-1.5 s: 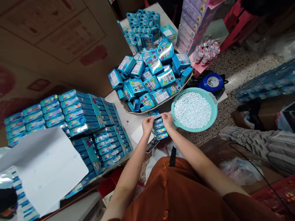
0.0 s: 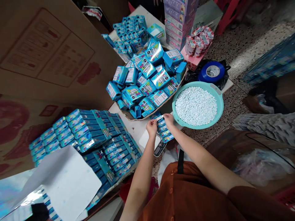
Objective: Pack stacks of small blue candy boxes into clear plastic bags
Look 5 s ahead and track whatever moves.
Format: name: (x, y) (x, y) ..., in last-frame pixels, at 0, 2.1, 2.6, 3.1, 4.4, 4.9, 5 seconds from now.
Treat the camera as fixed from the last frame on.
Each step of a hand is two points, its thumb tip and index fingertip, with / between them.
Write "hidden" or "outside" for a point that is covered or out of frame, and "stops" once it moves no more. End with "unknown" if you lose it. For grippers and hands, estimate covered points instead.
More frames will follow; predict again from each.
white-backed holographic sticker sheet: (66, 182) (82, 182) (86, 170) (44, 217) outside outside outside
left hand: (155, 120)/(156, 121) outside/(6, 220) (20, 205)/outside outside unknown
right hand: (164, 115)/(163, 116) (137, 140)/(138, 133) unknown

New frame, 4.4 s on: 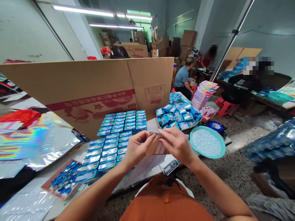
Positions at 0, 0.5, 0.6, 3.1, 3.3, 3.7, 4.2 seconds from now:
white-backed holographic sticker sheet: (152, 157) (155, 164) (155, 164) (120, 140) stops
left hand: (155, 136)/(153, 141) (155, 136)/(156, 141) (155, 136)/(156, 141) (180, 133)/(178, 134) (178, 134)/(176, 135) stops
right hand: (163, 141)/(159, 131) (162, 143)/(158, 133) (162, 143)/(158, 134) (185, 132)/(184, 134) stops

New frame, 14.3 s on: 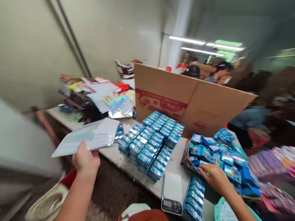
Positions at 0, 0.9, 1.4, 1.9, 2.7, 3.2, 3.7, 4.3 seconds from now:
white-backed holographic sticker sheet: (88, 137) (71, 154) (94, 132) (111, 128) (111, 128) (111, 128) (111, 128) hidden
left hand: (82, 145)/(77, 141) (67, 155)/(66, 153) (85, 138)/(89, 135) (104, 147)/(105, 148) (144, 189)/(144, 192) (169, 189)/(166, 193) (170, 183)/(166, 186) (169, 187)/(167, 191)

